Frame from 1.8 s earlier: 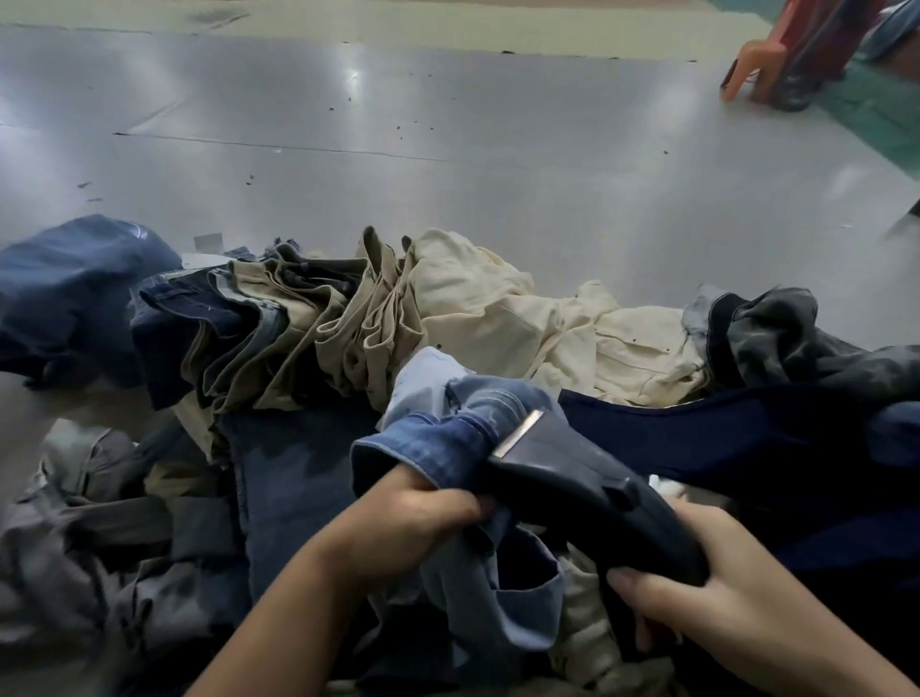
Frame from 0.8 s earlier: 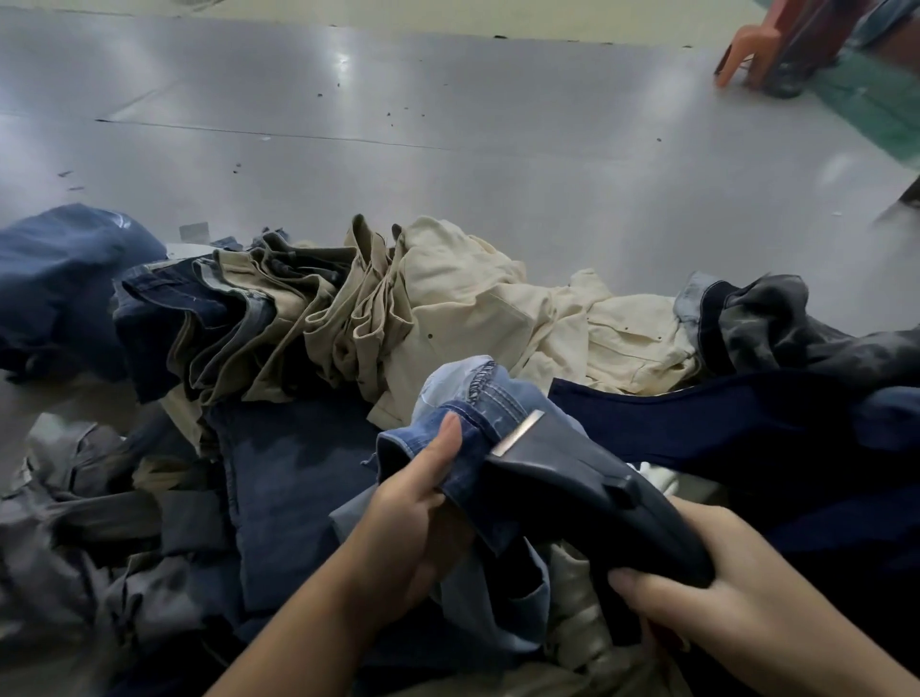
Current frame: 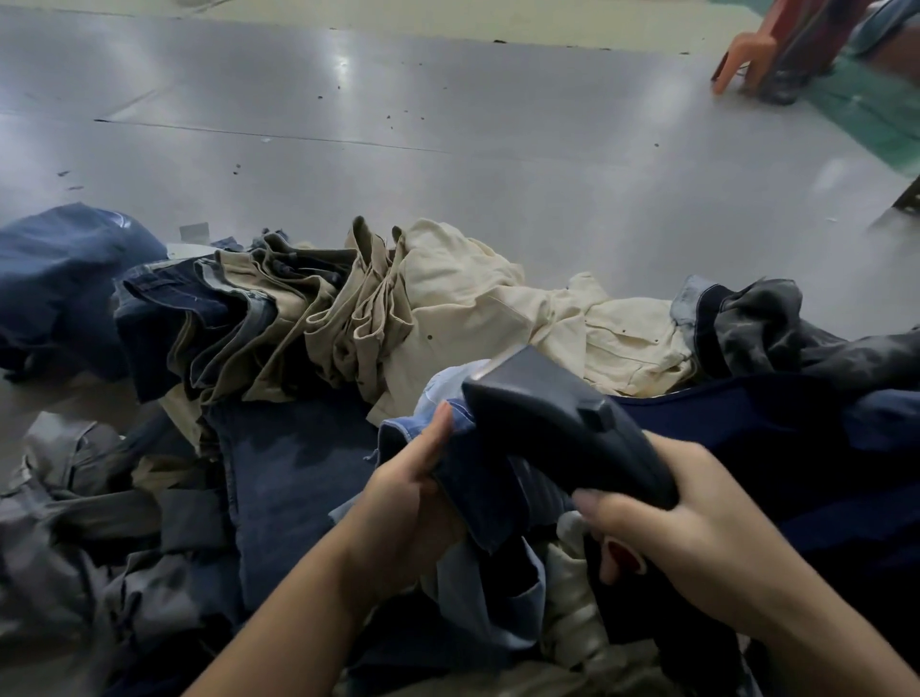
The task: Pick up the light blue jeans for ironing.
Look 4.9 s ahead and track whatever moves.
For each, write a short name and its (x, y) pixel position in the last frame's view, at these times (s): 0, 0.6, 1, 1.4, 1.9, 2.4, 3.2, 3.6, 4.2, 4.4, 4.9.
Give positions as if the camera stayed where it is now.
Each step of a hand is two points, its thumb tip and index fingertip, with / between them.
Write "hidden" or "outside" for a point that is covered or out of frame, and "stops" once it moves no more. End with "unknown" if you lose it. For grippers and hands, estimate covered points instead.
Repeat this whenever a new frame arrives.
light blue jeans: (482, 510) (461, 491) (473, 514) (443, 495) (445, 482) (451, 495) (449, 492) (478, 507) (472, 473) (463, 481) (477, 505)
black handheld trimmer with hose: (592, 448) (590, 490) (571, 441) (590, 507) (667, 475) (602, 514) (617, 502) (607, 478) (671, 389) (669, 406) (611, 488)
left hand: (463, 404)/(518, 410) (387, 374)/(472, 389) (459, 409)/(524, 424) (392, 370)/(466, 392) (372, 368)/(459, 378) (426, 384)/(498, 398) (391, 367)/(473, 380) (442, 381)/(519, 399) (430, 382)/(476, 389) (365, 353)/(424, 347) (434, 389)/(490, 389)
right hand: (571, 511)/(571, 501) (587, 554)/(578, 515) (549, 495)/(554, 473) (591, 574)/(577, 540) (657, 551)/(645, 541) (607, 588)/(592, 552) (624, 575)/(615, 554) (603, 542)/(601, 533) (647, 414)/(636, 448) (640, 438)/(637, 465) (603, 546)/(598, 538)

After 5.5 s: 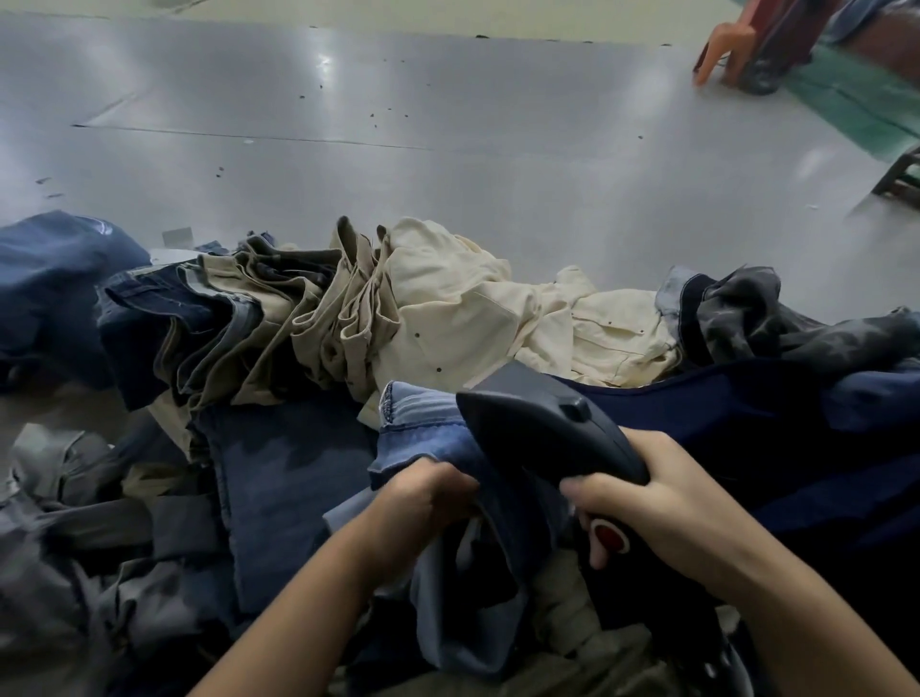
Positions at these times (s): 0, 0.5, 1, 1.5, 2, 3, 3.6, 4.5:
light blue jeans: (482, 517) (460, 517) (472, 507) (469, 528) (449, 505) (447, 499) (462, 503) (496, 479)
black handheld trimmer with hose: (578, 448) (608, 487) (657, 446) (607, 479) (608, 488) (652, 412) (583, 481) (595, 362)
left hand: (488, 497)/(510, 476) (464, 481)/(487, 431) (473, 495)/(491, 443) (483, 495)/(514, 450) (461, 457)/(476, 412) (360, 376)/(428, 376) (392, 390)/(467, 388) (500, 375)/(470, 346)
right hand: (558, 485)/(566, 496) (601, 542)/(596, 529) (639, 495)/(654, 529) (602, 543)/(602, 530) (607, 552)/(607, 534) (629, 455)/(636, 488) (582, 528)/(589, 523) (580, 361)/(571, 361)

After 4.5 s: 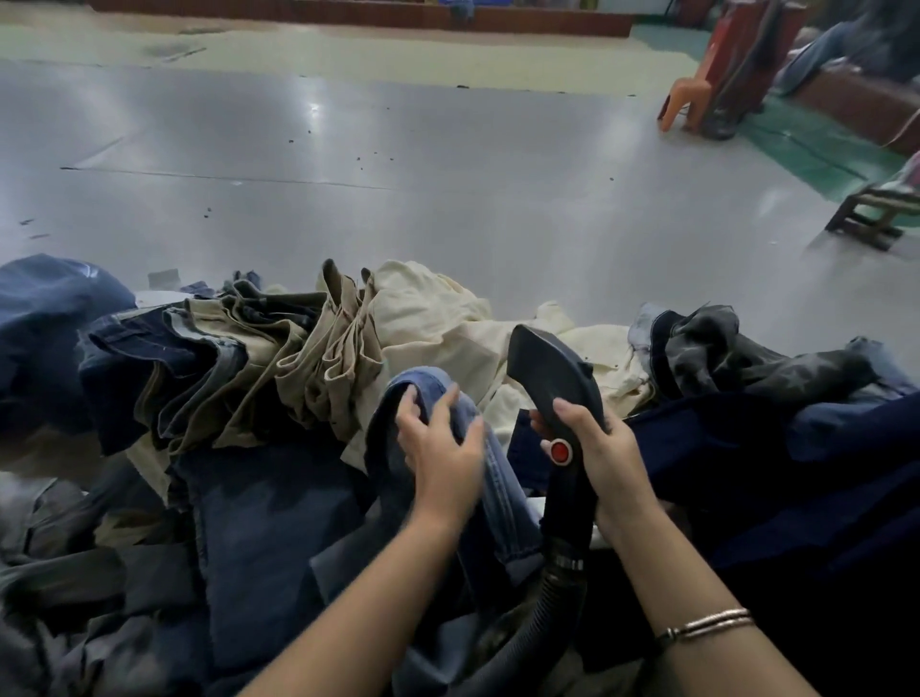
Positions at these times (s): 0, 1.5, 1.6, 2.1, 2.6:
light blue jeans: (474, 517) (455, 516) (444, 509) (427, 500) (419, 493)
black handheld trimmer with hose: (563, 402) (523, 401) (511, 386) (438, 398) (453, 419)
left hand: (476, 415)/(447, 387) (450, 461)/(453, 429) (420, 484)/(401, 459) (429, 504)/(428, 504) (438, 511)/(430, 496)
right hand: (550, 401)/(541, 402) (496, 420)/(509, 396) (488, 412)/(511, 383) (440, 406)/(440, 418) (465, 425)/(487, 424)

